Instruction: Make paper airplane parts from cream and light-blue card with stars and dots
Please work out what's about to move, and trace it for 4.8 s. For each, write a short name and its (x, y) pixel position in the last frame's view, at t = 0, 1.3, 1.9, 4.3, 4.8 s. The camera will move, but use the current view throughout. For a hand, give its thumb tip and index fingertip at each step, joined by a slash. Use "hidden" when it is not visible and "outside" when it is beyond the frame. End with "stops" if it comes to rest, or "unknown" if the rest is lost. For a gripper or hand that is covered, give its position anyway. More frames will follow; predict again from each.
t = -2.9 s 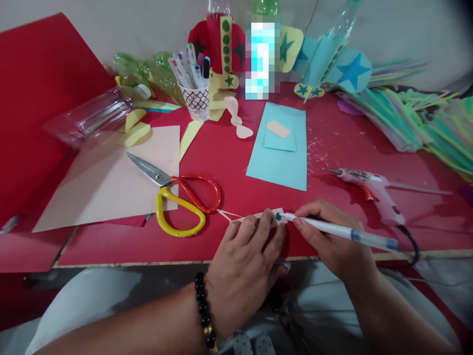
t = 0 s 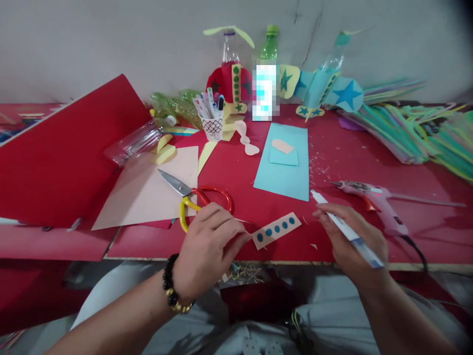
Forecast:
cream card strip with blue dots: (276, 230) (276, 230) (280, 213) (177, 269) (177, 271)
white marker with blue ink: (345, 229) (326, 216) stops
left hand: (246, 233)/(242, 237) (293, 223)/(298, 227) (269, 194)/(260, 195) (181, 254)/(172, 264) (186, 253)/(175, 264)
right hand: (323, 220)/(318, 209) (340, 216)/(323, 201) (316, 242)/(314, 213) unknown

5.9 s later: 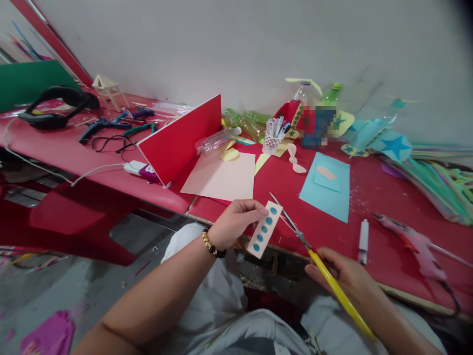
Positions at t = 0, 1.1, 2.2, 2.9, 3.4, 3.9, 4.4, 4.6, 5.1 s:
cream card strip with blue dots: (265, 230) (306, 227) (337, 182) stops
white marker with blue ink: (364, 242) (364, 242) (364, 242) (364, 242) (364, 242) (367, 233) (377, 242) (379, 239) (457, 239)
scissors with red and yellow handles: (310, 250) (279, 201) (279, 201) (279, 201) (279, 201) (281, 199) (288, 192) (300, 193) (300, 193)
left hand: (270, 211)/(267, 220) (331, 209)/(324, 215) (333, 255)/(327, 254) (330, 244)/(328, 251) (333, 245)/(332, 251) (313, 242)/(323, 230) (296, 226)/(303, 227) (345, 252)/(340, 241) (359, 255)/(340, 270)
right hand: (305, 269)/(317, 275) (339, 206)/(330, 217) (328, 256)/(322, 243) (335, 239)/(331, 251) (336, 243)/(333, 253) (365, 239)/(366, 236) (377, 251)/(372, 234) (384, 244)/(378, 240) (440, 237)/(429, 241)

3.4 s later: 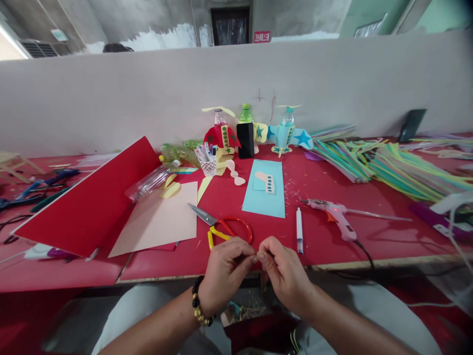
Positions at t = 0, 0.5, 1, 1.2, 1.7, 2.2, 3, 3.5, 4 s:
white marker with blue ink: (299, 230) (299, 223) (312, 227) (304, 227) (342, 208) (282, 248) (271, 258) (192, 150) hidden
scissors with red and yellow handles: (215, 226) (214, 225) (207, 220) (202, 224) stops
left hand: (256, 256)/(257, 262) (253, 255)/(259, 239) (233, 246)/(242, 243) (270, 257)/(268, 246) (277, 256)/(270, 277) (248, 244)/(254, 239) (257, 256)/(258, 265) (179, 148)/(184, 149) (206, 157)/(205, 157)
right hand: (261, 252)/(264, 262) (289, 234)/(293, 229) (307, 238)/(302, 223) (296, 235)/(295, 231) (323, 215)/(320, 220) (287, 253)/(275, 254) (285, 265)/(273, 256) (291, 229)/(289, 214) (287, 229)/(284, 216)

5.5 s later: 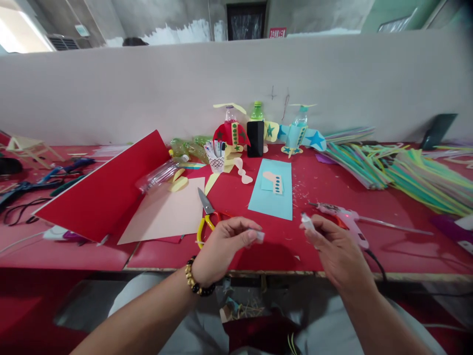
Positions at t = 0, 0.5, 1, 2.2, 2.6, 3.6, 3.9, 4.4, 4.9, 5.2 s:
white marker with dark blue ink: (309, 226) (308, 242) (301, 238) (315, 235) (317, 235) (312, 237) (311, 239) (318, 233) (295, 219) (287, 210)
rounded cream card piece: (269, 177) (269, 177) (269, 177) (269, 177) (267, 178) (281, 231) (277, 237) (285, 244) (279, 241) (278, 237)
left hand: (258, 229)/(260, 229) (270, 243)/(270, 241) (273, 250)/(268, 244) (273, 174)/(273, 169) (270, 175)/(268, 172) (290, 239)/(267, 239) (286, 252)/(271, 250) (274, 253)/(264, 252) (276, 270)/(277, 263) (274, 274)/(281, 261)
right hand: (306, 228)/(305, 229) (311, 240)/(310, 235) (302, 235)/(301, 234) (298, 233)/(300, 234) (300, 234)/(302, 234) (281, 248)/(293, 236) (289, 242)/(297, 235) (296, 230)/(301, 234) (281, 223)/(282, 225) (276, 215)/(275, 216)

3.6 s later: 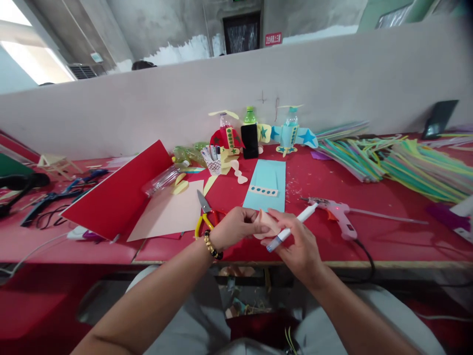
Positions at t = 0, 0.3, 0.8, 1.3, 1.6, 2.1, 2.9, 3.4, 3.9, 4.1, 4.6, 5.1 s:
white marker with dark blue ink: (293, 227) (292, 229) (299, 223) (281, 213) (275, 205) (288, 224) (286, 243) (287, 243) (306, 230) (302, 230) (283, 239) (281, 242)
rounded cream card piece: (266, 223) (262, 229) (269, 235) (267, 233) (267, 230) (265, 230) (264, 236) (264, 237) (265, 229) stops
left hand: (271, 228)/(253, 231) (267, 240)/(257, 240) (260, 243)/(252, 243) (264, 260)/(267, 255) (263, 264)/(271, 252) (266, 272)/(272, 247) (263, 267)/(267, 237) (261, 266)/(266, 238) (264, 269)/(268, 242) (263, 272)/(269, 246) stops
right hand: (267, 239)/(276, 227) (273, 232)/(281, 226) (279, 222)/(285, 225) (269, 216)/(270, 219) (265, 210)/(265, 211) (275, 229)/(268, 223) (289, 249)/(268, 240) (290, 250)/(267, 240) (299, 228)/(286, 218) (282, 230)/(284, 229) (277, 238)/(267, 226) (276, 238)/(266, 230)

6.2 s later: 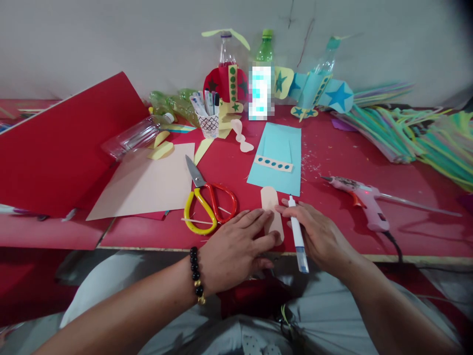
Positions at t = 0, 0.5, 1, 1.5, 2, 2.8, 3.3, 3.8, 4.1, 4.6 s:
white marker with dark blue ink: (297, 234) (296, 241) (295, 240) (345, 240) (334, 236) (323, 229) (325, 232) (323, 230) (326, 232) (330, 236)
right hand: (292, 227)/(280, 214) (289, 235)/(278, 221) (289, 232)/(278, 217) (306, 226)/(294, 212) (294, 225)/(294, 223) (289, 221)/(291, 222) (291, 225)/(293, 230) (290, 220)/(291, 222) (292, 222)/(294, 227) (293, 225)/(295, 228)

